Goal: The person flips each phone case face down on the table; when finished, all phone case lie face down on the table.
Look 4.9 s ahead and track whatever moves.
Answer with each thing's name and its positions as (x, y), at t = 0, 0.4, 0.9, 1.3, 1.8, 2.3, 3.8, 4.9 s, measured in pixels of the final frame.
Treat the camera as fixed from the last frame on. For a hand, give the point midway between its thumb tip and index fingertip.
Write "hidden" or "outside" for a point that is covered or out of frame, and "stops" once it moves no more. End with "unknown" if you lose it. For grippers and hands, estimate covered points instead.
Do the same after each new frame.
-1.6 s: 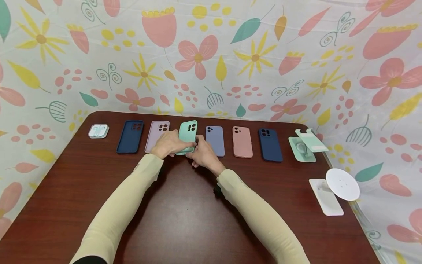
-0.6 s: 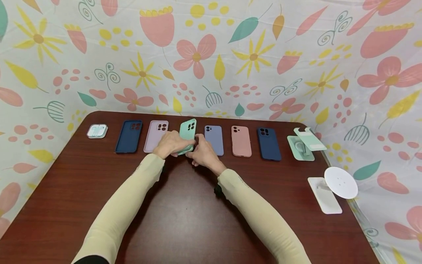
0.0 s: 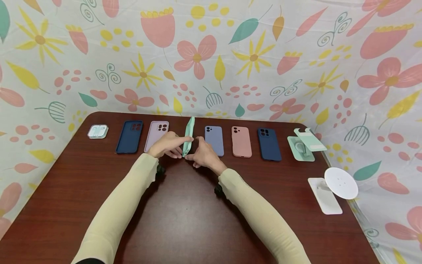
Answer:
left hand: (195, 143) (190, 131) (185, 133) (186, 136) (186, 140) (186, 145) (187, 147) (175, 146)

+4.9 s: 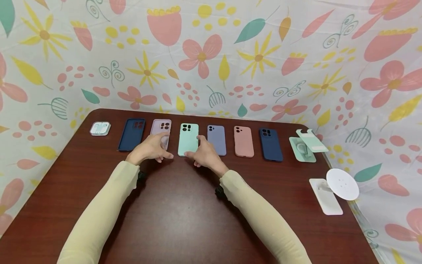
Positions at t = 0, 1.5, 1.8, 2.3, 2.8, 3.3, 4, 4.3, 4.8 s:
left hand: (178, 145) (156, 141) (157, 141) (158, 142) (159, 142) (159, 143) (163, 142) (165, 143) (166, 146)
right hand: (197, 144) (168, 146) stops

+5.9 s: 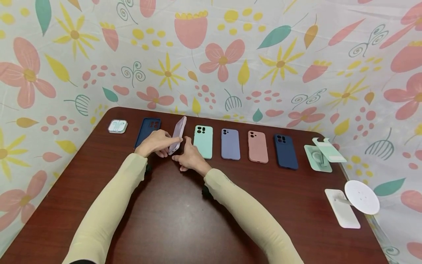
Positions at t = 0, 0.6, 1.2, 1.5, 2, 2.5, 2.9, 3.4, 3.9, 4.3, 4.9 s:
left hand: (183, 141) (179, 131) (173, 131) (173, 131) (175, 134) (176, 137) (175, 141) (175, 144) (175, 145) (175, 146) (170, 144)

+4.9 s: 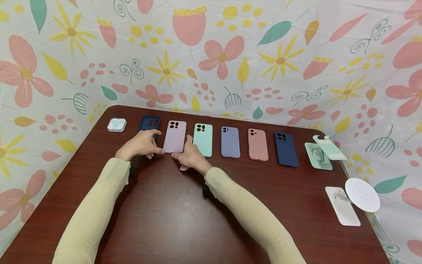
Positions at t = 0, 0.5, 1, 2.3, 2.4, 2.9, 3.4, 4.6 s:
navy blue phone case: (148, 131) (148, 131) (148, 131) (139, 128) stops
left hand: (169, 142) (156, 141) (146, 140) (145, 139) (146, 140) (146, 141) (149, 137) (152, 138)
right hand: (187, 145) (175, 143) (163, 144) (159, 140) (159, 139) (158, 138) stops

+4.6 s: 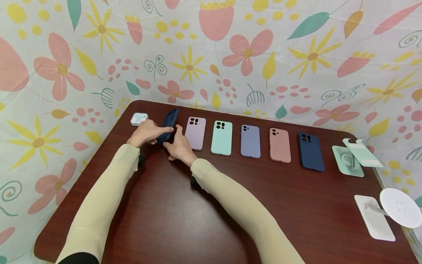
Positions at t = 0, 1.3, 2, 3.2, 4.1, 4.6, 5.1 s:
left hand: (172, 135) (170, 129) (169, 132) (168, 122) (165, 127) (165, 133) (164, 137)

